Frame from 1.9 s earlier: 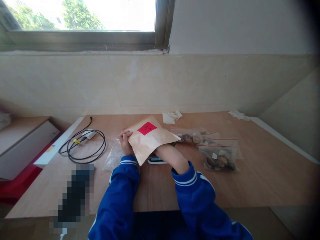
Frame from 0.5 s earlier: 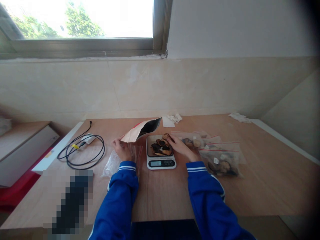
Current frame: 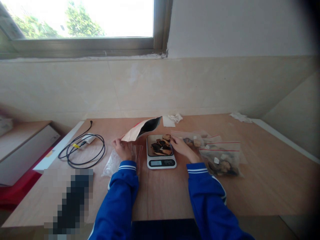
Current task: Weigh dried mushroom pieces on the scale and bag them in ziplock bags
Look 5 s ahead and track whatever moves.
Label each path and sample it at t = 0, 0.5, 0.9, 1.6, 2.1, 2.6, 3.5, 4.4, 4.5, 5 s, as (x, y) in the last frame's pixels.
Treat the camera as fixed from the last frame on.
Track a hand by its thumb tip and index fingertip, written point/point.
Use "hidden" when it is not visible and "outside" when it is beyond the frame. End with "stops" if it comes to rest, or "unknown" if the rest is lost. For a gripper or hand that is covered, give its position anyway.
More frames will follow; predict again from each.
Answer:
brown paper pouch with red label: (142, 130) (140, 128) (135, 123) (131, 122) stops
clear ziplock bag: hidden hidden hidden hidden (122, 161) (121, 162) (155, 151) (152, 152) (147, 151) (138, 147)
left hand: (124, 143)/(125, 138) (124, 141)/(124, 137) (129, 138)/(125, 135) (127, 139)/(119, 133) (128, 147)/(131, 144) (132, 160)/(134, 155) (155, 165)/(152, 153) (146, 160)/(146, 156) (137, 159)/(136, 156) (141, 148)/(138, 145)
right hand: (171, 141)/(166, 140) (175, 138)/(173, 135) (164, 138)/(161, 134) (168, 138)/(162, 138) (190, 162)/(183, 161) (179, 172)/(172, 172) (154, 157)/(154, 157) (156, 154)/(156, 156) (162, 150)/(162, 152) (166, 150)/(164, 141)

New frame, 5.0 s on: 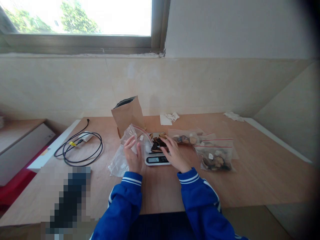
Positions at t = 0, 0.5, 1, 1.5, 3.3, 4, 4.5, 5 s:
clear ziplock bag: (136, 143) (143, 150) (145, 151) (144, 153) hidden (143, 160) stops
pile of dried mushroom pieces: (158, 142) (156, 142) (153, 141) (147, 142) (151, 147) (146, 158) (141, 166) (141, 166)
left hand: (139, 145)/(135, 142) (143, 147)/(141, 146) (143, 150)/(141, 148) (142, 152)/(140, 150) unknown
right hand: (163, 147)/(161, 138) (163, 146)/(159, 140) (163, 138)/(159, 134) (147, 146)/(143, 140) (153, 138)/(149, 134) (145, 144)/(144, 141) (152, 135)/(151, 136) (147, 131)/(145, 135)

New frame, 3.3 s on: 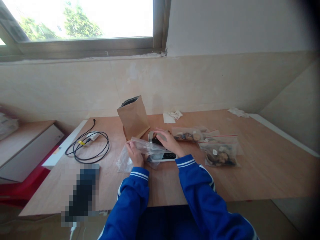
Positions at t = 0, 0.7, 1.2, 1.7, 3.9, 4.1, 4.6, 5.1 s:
pile of dried mushroom pieces: (157, 142) (152, 153) (148, 160) (148, 160) (148, 160) stops
right hand: (158, 136)/(153, 132) (150, 142)/(148, 139) (157, 133)/(155, 134) (152, 128)/(150, 132) (158, 140)/(162, 131) (162, 137)/(161, 135) (157, 135)/(157, 135) (150, 143)/(151, 147)

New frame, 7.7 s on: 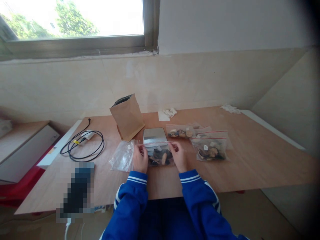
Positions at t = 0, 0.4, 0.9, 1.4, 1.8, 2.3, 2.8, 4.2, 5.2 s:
left hand: (145, 148)/(144, 147) (143, 146)/(143, 147) (143, 147)/(142, 148) (146, 148)/(145, 147) (145, 148)/(144, 148) (145, 148)/(144, 148) (149, 149)/(147, 148) (149, 150)/(149, 150) (151, 152)/(151, 152)
right hand: (170, 144)/(170, 145) (172, 145)/(170, 145) (173, 144)/(171, 146) (170, 146)/(169, 145) (170, 146)/(169, 145) (170, 146)/(170, 144) (168, 147)/(167, 146) (167, 148)/(166, 147) (164, 150)/(164, 149)

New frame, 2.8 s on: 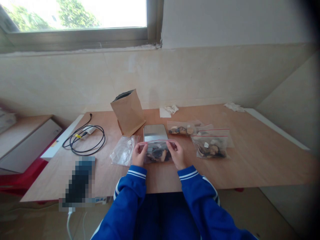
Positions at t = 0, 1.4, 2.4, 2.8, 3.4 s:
left hand: (149, 144)/(147, 144) (149, 146)/(148, 146) (151, 147)/(150, 147) (151, 147)/(151, 148) (154, 148)/(153, 147)
right hand: (168, 143)/(167, 142) (166, 144)/(166, 144) (164, 146)/(164, 145) (165, 146)/(165, 145) (162, 147)/(161, 147)

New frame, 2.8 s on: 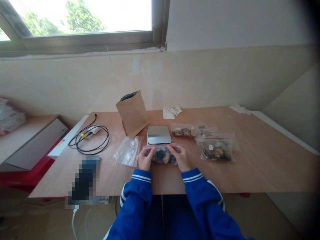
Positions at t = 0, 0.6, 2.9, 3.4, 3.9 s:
clear ziplock bag: (162, 155) (162, 155) (167, 153) (189, 137) (186, 138)
pile of dried mushroom pieces: (162, 157) (162, 157) (168, 156) (189, 140) (182, 139)
left hand: (155, 148)/(155, 149) (158, 149)/(157, 148) (143, 146)/(156, 146) (132, 141)/(134, 137) unknown
right hand: (169, 147)/(169, 146) (166, 148)/(165, 148) (185, 136)/(179, 146) (197, 124)/(202, 124) (180, 140)/(178, 132)

